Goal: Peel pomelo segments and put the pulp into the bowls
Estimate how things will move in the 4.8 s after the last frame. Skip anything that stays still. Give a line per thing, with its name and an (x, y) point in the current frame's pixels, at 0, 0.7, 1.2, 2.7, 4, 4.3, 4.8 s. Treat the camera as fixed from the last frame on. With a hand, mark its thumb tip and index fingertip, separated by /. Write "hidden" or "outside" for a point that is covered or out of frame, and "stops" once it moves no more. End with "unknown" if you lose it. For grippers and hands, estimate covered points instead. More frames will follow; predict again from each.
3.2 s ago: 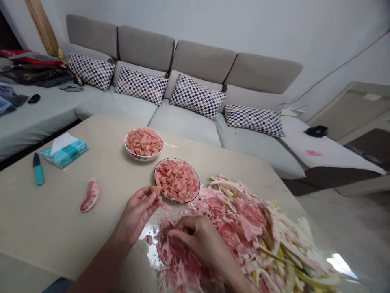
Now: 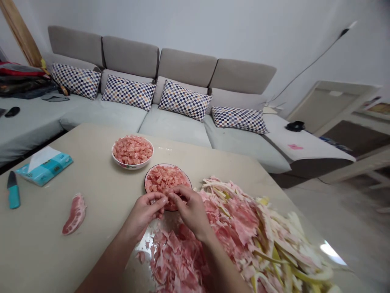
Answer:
pink pomelo pulp piece: (166, 196) (155, 183) hidden (166, 187) (170, 189) (172, 189) (160, 184)
left hand: (169, 198)/(170, 199) (158, 180)/(159, 174) (156, 181)/(159, 176) (169, 188)/(168, 187) (173, 191)/(171, 190) (172, 190)/(171, 189) (166, 187)/(163, 183)
right hand: (171, 192)/(168, 197) (178, 185)/(174, 183) (179, 186)/(174, 181) (170, 190)/(168, 185) (173, 189)/(170, 189) (176, 185)/(173, 190) (178, 184)/(176, 179)

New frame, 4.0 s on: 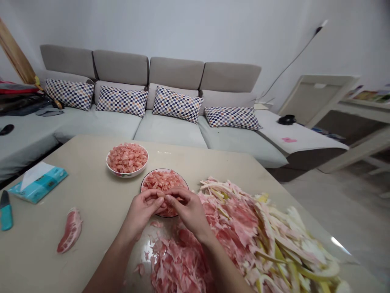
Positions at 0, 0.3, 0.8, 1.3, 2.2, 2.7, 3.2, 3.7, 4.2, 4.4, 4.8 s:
pink pomelo pulp piece: (164, 195) (166, 195) (154, 191) (162, 196) (158, 192) (166, 196) (157, 193) (163, 197) (166, 195) (166, 195) (158, 193)
left hand: (166, 198)/(165, 196) (166, 196)/(165, 195) (160, 194)/(158, 190) (166, 199)/(164, 196) (163, 196)/(161, 191) (167, 201)/(164, 198) (162, 195)/(159, 192) (166, 199)/(163, 195) (167, 200)/(164, 195) (166, 198)/(163, 195) (163, 196)/(160, 190)
right hand: (167, 195)/(164, 195) (170, 190)/(167, 196) (172, 189)/(170, 184) (165, 197)/(161, 194) (174, 189)/(170, 186) (167, 194)/(164, 196) (174, 190)/(169, 185) (165, 197)/(163, 196) (167, 194)/(166, 196) (169, 193)/(167, 194) (175, 187)/(173, 183)

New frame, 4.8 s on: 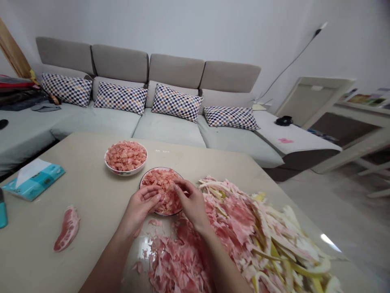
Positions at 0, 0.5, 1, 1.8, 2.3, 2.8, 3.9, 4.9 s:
right hand: (175, 185)/(172, 182) (175, 187)/(172, 180) (164, 195)/(162, 193) (170, 191)/(166, 192) (168, 192)/(165, 185) (167, 196)/(160, 194) (167, 194)/(163, 195) (162, 199)/(159, 195)

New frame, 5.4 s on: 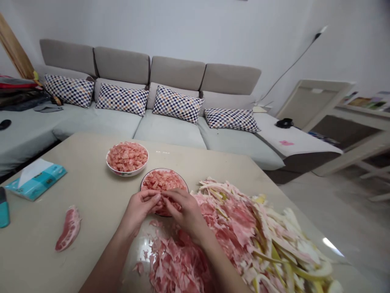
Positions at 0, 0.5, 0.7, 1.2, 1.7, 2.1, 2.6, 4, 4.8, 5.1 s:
pink pomelo pulp piece: (161, 195) (161, 196) (162, 196) (152, 188) hidden hidden hidden hidden hidden hidden
pink pomelo pulp chunk: hidden hidden hidden hidden hidden (142, 194) (149, 194) (160, 192) (151, 188) (155, 192)
left hand: (162, 195)/(163, 194) (163, 196)/(162, 196) (163, 197)/(163, 197) (154, 189)/(156, 186) (143, 188)/(147, 187) (144, 197)/(144, 198) (150, 194)/(148, 191) (161, 194)/(159, 193) (153, 187)/(151, 187) (158, 190)/(156, 192)
right hand: (166, 199)/(159, 194) (164, 200)/(159, 195) (167, 197)/(160, 195) (173, 192)/(167, 190) (171, 193)/(166, 191) (162, 188)/(155, 186) (157, 198)/(153, 193) (160, 194)/(158, 194) (167, 186)/(161, 183) (157, 197)/(155, 191)

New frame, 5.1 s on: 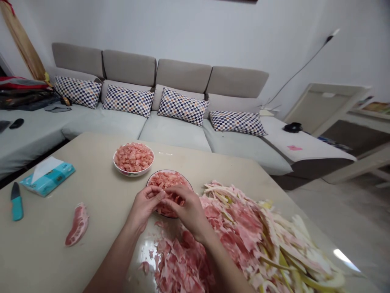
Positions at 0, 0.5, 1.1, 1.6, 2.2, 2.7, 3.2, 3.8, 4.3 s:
right hand: (164, 198)/(163, 192) (167, 197)/(166, 196) (167, 198)/(163, 196) (172, 190)/(173, 194) (169, 192)/(167, 193) (173, 187)/(170, 189) (175, 184)/(174, 183) (169, 192)/(164, 190) (170, 194)/(166, 195)

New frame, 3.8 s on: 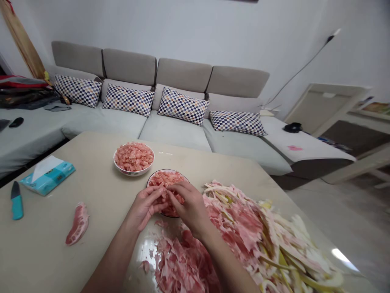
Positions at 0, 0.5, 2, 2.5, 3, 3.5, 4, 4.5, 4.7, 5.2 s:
left hand: (164, 189)/(165, 190) (169, 192)/(166, 192) (170, 181)/(175, 179) (169, 178)/(172, 179) (154, 186)/(153, 188) (162, 194)/(160, 191) (176, 198)/(173, 196) (168, 188)/(164, 185) (170, 181)/(171, 178) (162, 169)/(170, 169)
right hand: (169, 191)/(165, 190) (170, 193)/(167, 195) (212, 243)/(199, 237) (214, 263)/(200, 248) (210, 262)/(205, 257) (195, 229)/(190, 217) (177, 194)/(174, 198) (181, 188)/(178, 192) (179, 185)/(175, 183) (182, 187)/(175, 185)

